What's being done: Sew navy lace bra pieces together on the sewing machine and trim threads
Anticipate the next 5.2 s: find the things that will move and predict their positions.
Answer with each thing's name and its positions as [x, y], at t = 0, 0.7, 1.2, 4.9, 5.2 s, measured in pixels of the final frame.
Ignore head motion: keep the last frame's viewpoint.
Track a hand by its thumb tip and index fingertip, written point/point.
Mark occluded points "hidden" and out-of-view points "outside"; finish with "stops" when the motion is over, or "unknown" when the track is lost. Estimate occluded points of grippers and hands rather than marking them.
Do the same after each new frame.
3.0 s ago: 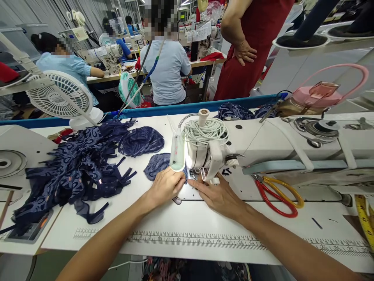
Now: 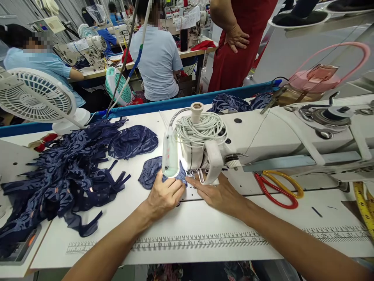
navy lace bra cup: [158, 171] [157, 172] [157, 172] [157, 162] [156, 163]
left hand: [182, 183]/[183, 186] [173, 188]/[182, 187] [175, 187]/[182, 186] [171, 179]/[185, 175] [172, 180]/[184, 177]
right hand: [202, 182]/[186, 176] [199, 187]/[187, 184] [201, 184]/[188, 183] unknown

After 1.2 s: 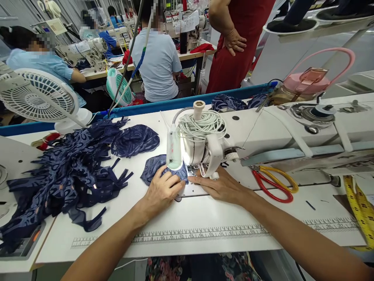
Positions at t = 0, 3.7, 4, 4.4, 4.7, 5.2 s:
navy lace bra cup: [160, 169] [159, 159] stops
left hand: [177, 183]/[184, 182] [173, 175]/[186, 172] [173, 176]/[186, 174] [176, 177]/[184, 176] [177, 177]/[184, 175] [173, 178]/[188, 171]

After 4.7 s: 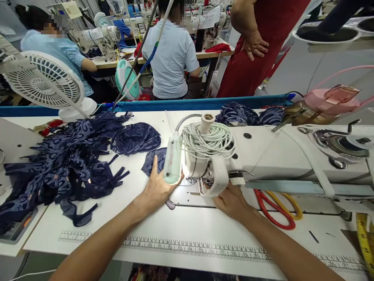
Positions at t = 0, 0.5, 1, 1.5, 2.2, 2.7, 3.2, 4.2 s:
navy lace bra cup: [156, 162] [156, 163] [156, 164] [156, 163] [154, 165] [153, 165] [156, 194] [170, 233]
left hand: [173, 183]/[180, 182] [169, 183]/[185, 178] [170, 183]/[184, 179] [168, 183]/[184, 178] [168, 184]/[183, 181] [177, 177]/[179, 180] [162, 201]/[165, 203] [164, 221]/[168, 221]
right hand: [214, 185]/[209, 191] [216, 184]/[208, 190] [214, 188]/[207, 191] [216, 183]/[208, 186] [210, 188]/[208, 193] [209, 187]/[205, 190] [201, 201]/[192, 197] [173, 216]/[176, 221]

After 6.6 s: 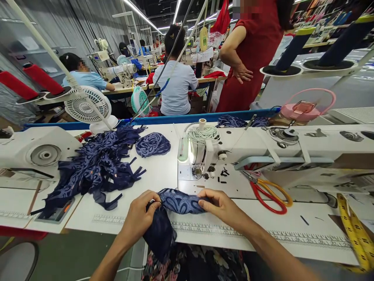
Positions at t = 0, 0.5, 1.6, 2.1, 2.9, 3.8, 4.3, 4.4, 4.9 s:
navy lace bra cup: [160, 234] [175, 240] [173, 235] [170, 215] [175, 211] [181, 203] [180, 199] stops
navy lace bra cup: [181, 201] [181, 196] [182, 192] [176, 209] [180, 209] [184, 203] [183, 199] stops
left hand: [156, 201]/[157, 206] [174, 205]/[175, 209] [169, 207]/[173, 208] [179, 182]/[182, 187] [187, 180]/[189, 186] [188, 177]/[189, 179] [187, 176]/[185, 178] stops
right hand: [199, 200]/[199, 204] [188, 200]/[190, 204] [177, 208]/[176, 212] [191, 202]/[194, 208] [198, 183]/[196, 182] [197, 188]/[196, 184] [199, 184]/[196, 178] [201, 184]/[196, 178] [200, 186]/[194, 180]

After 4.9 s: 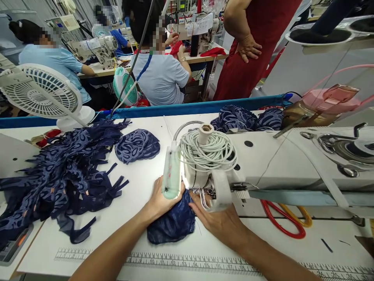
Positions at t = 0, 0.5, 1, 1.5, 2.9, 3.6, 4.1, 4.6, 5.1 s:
navy lace bra cup: [172, 220] [173, 222] [175, 221] [174, 230] outside outside outside hidden outside
navy lace bra cup: [176, 216] [177, 215] [177, 212] [177, 217] [172, 280] outside outside outside outside
left hand: [181, 186]/[178, 188] [182, 185]/[180, 188] [180, 185]/[179, 189] [178, 186]/[179, 190] [175, 225]/[175, 232] [199, 259]/[192, 259] [192, 242]/[191, 231] [205, 272]/[206, 254] [199, 261]/[193, 245]
right hand: [196, 203]/[189, 195] [195, 201]/[190, 192] [219, 192]/[209, 197] [204, 202]/[192, 197] [185, 251]/[185, 252] [200, 254]/[208, 265] [214, 242]/[215, 244] [223, 253]/[218, 255] [221, 248]/[217, 253]

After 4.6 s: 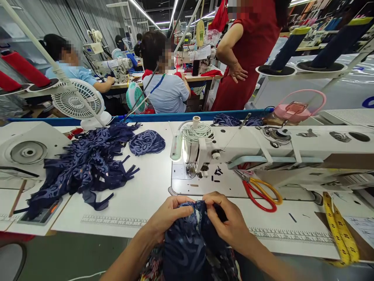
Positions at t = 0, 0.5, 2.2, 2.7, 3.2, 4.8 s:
navy lace bra cup: [216, 244] [214, 240] [162, 150] stops
navy lace bra cup: [183, 244] [184, 241] [143, 160] stops
navy lace bra band with straps: hidden hidden [95, 165] [21, 162] [174, 212] hidden
left hand: [197, 209]/[199, 207] [194, 205]/[190, 204] [95, 146]/[93, 147] [48, 140]/[51, 144] [156, 216]/[150, 212] unknown

